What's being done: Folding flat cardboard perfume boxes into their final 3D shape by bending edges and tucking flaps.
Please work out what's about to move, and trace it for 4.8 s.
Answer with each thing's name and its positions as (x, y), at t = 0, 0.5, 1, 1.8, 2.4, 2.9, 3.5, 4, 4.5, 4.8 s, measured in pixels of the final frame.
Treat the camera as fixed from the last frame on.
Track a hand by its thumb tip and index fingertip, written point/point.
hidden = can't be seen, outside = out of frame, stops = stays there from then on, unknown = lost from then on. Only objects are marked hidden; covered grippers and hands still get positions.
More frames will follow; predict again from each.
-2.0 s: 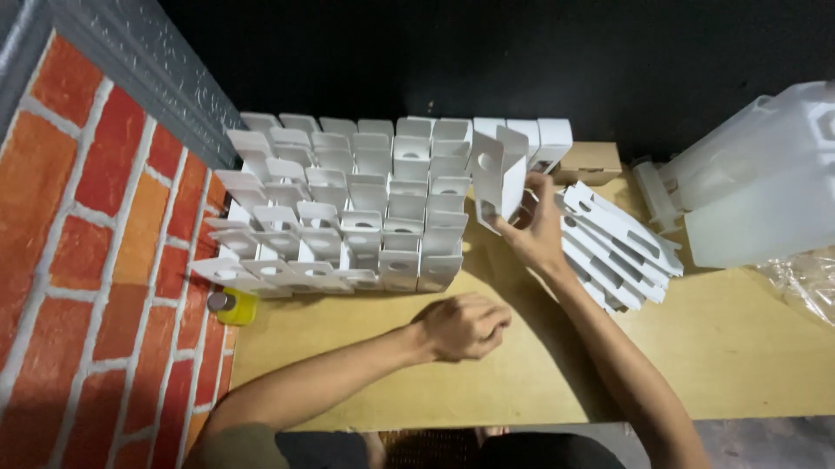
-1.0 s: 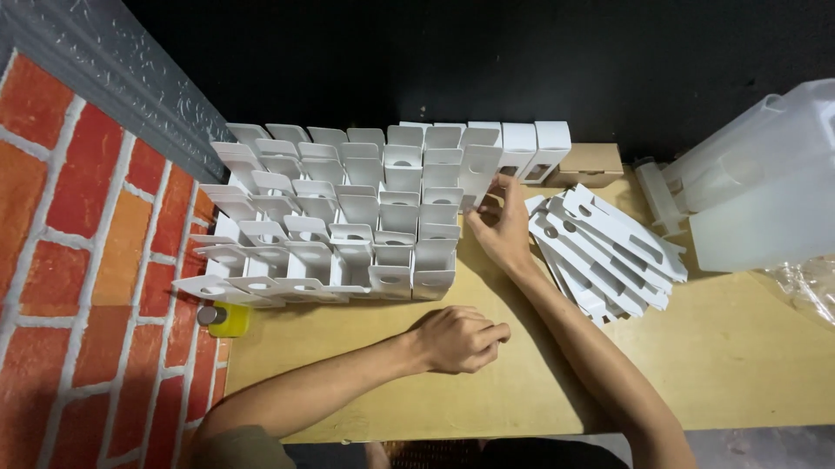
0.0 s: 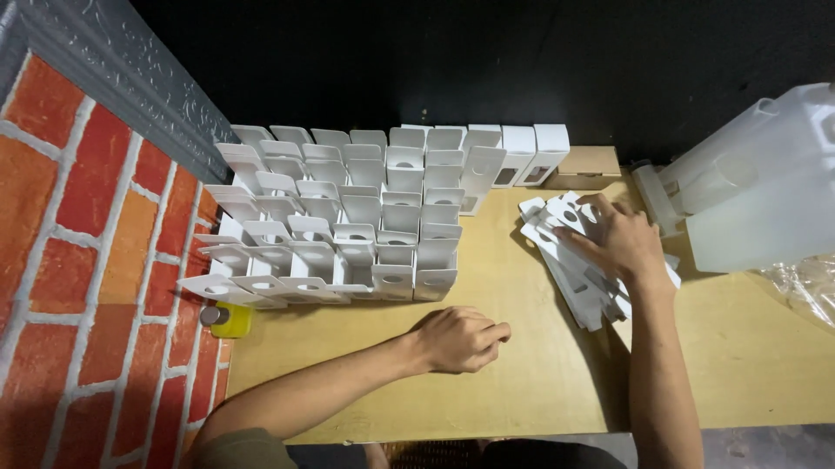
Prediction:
white perfume box blank with window: hidden (562, 229) (550, 282) (515, 273) (526, 261) (524, 264) (522, 268) (522, 267) (522, 269) (521, 283)
left hand: (496, 339)/(499, 338) (495, 338)/(501, 337) (504, 343)/(509, 301) (492, 308)/(491, 261) (498, 296)/(510, 260) (505, 311)/(511, 265) (504, 328)/(491, 259) (506, 330)/(489, 252) (502, 333)/(491, 256) (506, 343)/(498, 252)
right hand: (564, 235)/(580, 207) (537, 245)/(569, 200) (548, 325)/(529, 269) (516, 268)/(503, 260) (503, 269)/(511, 267) (501, 272)/(506, 272) (504, 277)/(506, 266) (508, 271)/(508, 259) (509, 272)/(508, 259) (553, 262)/(506, 256)

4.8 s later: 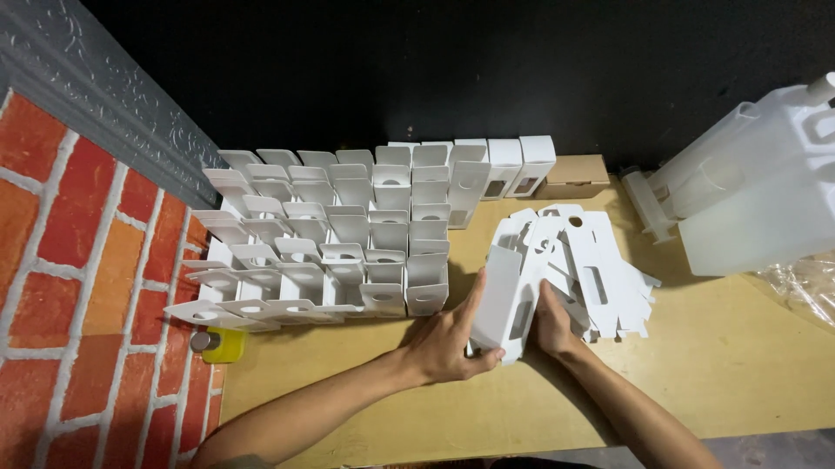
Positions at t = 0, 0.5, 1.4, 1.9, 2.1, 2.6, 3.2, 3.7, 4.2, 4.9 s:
white perfume box blank with window: (510, 297) (508, 299) (510, 287) (507, 285) (502, 286) (507, 294) (524, 295) (522, 279) stops
left hand: (497, 359)/(485, 266) (482, 353)/(492, 285) (487, 337)/(479, 315) (489, 333)/(477, 314) (488, 335)/(479, 296) (510, 366)/(486, 270) (493, 355)/(490, 280) (494, 327)/(492, 275) (497, 331)/(488, 268) (498, 342)/(480, 277)
right hand: (541, 274)/(495, 269) (520, 298)/(492, 286) (493, 295)/(500, 295) (495, 298)/(500, 289) (493, 319)/(498, 268) (526, 299)/(481, 266) (512, 323)/(485, 302) (495, 287)/(504, 294) (497, 284)/(498, 287) (507, 292)/(501, 280)

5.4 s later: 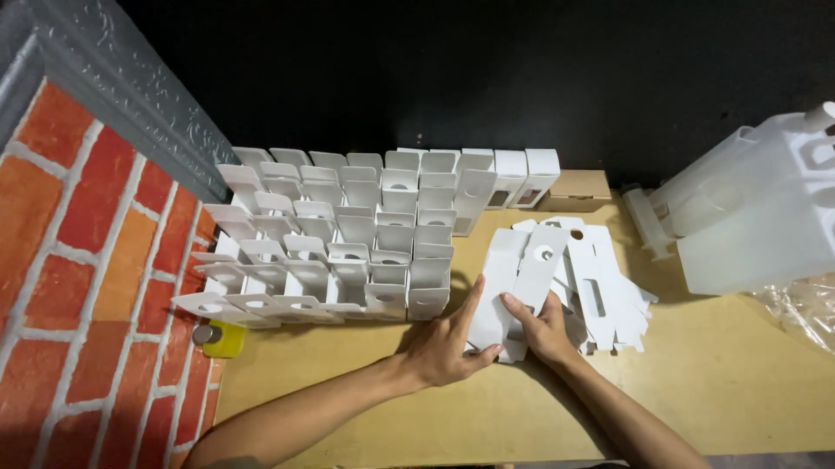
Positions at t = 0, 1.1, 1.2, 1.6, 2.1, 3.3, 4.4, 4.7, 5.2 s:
white perfume box blank with window: (515, 292) (515, 294) (512, 297) (514, 297) (515, 294) (505, 299) (504, 298) (501, 299) (498, 310)
left hand: (497, 350)/(479, 276) (498, 352)/(475, 276) (500, 353)/(474, 276) (500, 354)/(474, 274) (500, 357)/(477, 277) (483, 347)/(494, 328) (487, 334)/(484, 305) (489, 334)/(482, 317) (496, 363)/(485, 286)
right hand: (509, 297)/(504, 286) (507, 297)/(499, 285) (508, 300)/(502, 283) (508, 301)/(500, 284) (507, 296)/(499, 283) (515, 302)/(504, 275) (500, 308)/(493, 298) (500, 309)/(493, 299) (503, 342)/(480, 303)

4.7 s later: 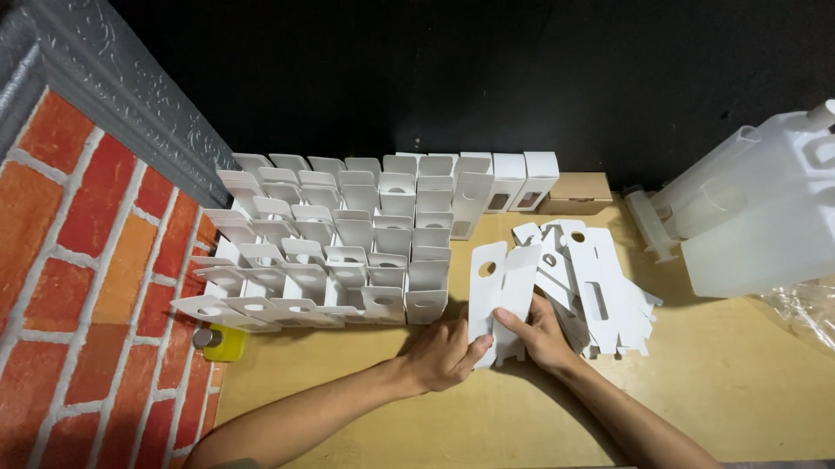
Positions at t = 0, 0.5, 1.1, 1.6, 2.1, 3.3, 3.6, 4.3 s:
white perfume box blank with window: (500, 302) (496, 313) (498, 380) (515, 359) (527, 344) (518, 338) (558, 286) (538, 280)
left hand: (488, 337)/(481, 320) (492, 366)/(483, 288) (489, 341)/(485, 311) (464, 331)/(490, 298) (468, 370)/(477, 288) (496, 356)/(484, 289) stops
right hand: (499, 312)/(492, 302) (501, 345)/(479, 306) (486, 353)/(494, 335) (497, 335)/(498, 313) (505, 324)/(491, 315) (496, 334)/(495, 309) (532, 295)/(536, 276) (529, 277)/(519, 272)

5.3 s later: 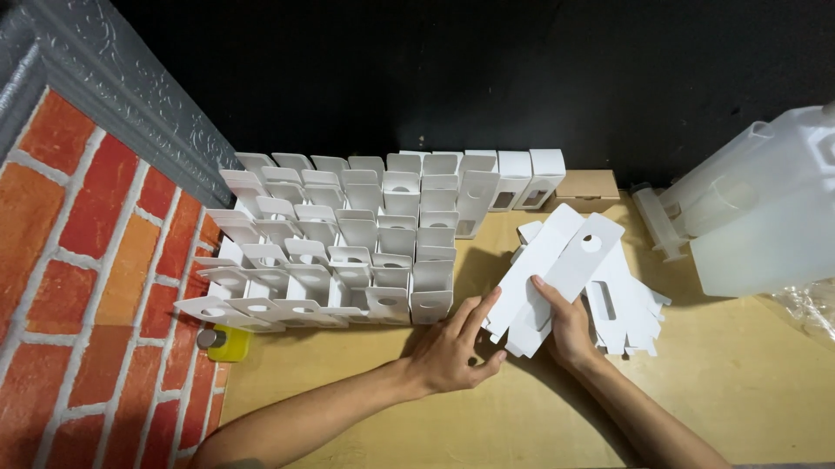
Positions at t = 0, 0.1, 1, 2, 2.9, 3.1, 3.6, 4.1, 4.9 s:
white perfume box blank with window: (551, 278) (548, 278) (551, 286) (531, 288) (531, 301) (528, 303) (525, 293) (517, 320) (502, 349)
left hand: (502, 356)/(495, 291) (501, 356)/(494, 291) (505, 363)/(509, 301) (495, 369)/(505, 309) (476, 365)/(504, 317) (481, 359)/(494, 324) (515, 389)/(518, 335) (491, 350)/(505, 337) (506, 392)/(499, 321)
right hand: (536, 279)/(535, 262) (540, 280)/(532, 263) (542, 295)/(525, 264) (539, 290)/(530, 277) (534, 304)/(526, 284) (524, 296)/(521, 281) (527, 295)/(541, 243) (552, 315)/(544, 252) (527, 367)/(540, 340)

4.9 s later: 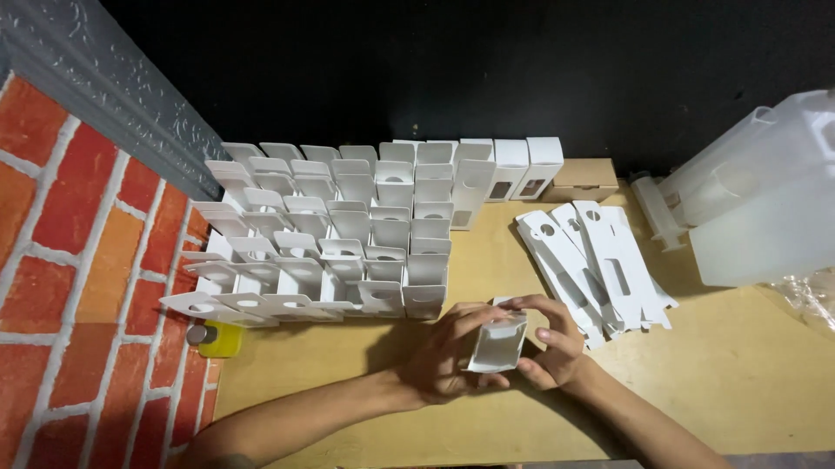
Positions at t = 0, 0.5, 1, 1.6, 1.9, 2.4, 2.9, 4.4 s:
white perfume box blank with window: (498, 341) (515, 342) stops
left hand: (503, 386)/(495, 313) (511, 376)/(516, 333) (511, 377)/(513, 320) (512, 380)/(518, 334) (511, 384)/(516, 335) (513, 380)/(514, 342) (510, 390)/(494, 347) (517, 381)/(520, 369)
right hand: (524, 360)/(537, 332) (519, 365)/(543, 333) (522, 369)/(531, 341) (522, 372)/(531, 343) (521, 373)/(530, 342) (519, 380)/(532, 354) (554, 371)/(573, 353) (538, 361)/(535, 361)

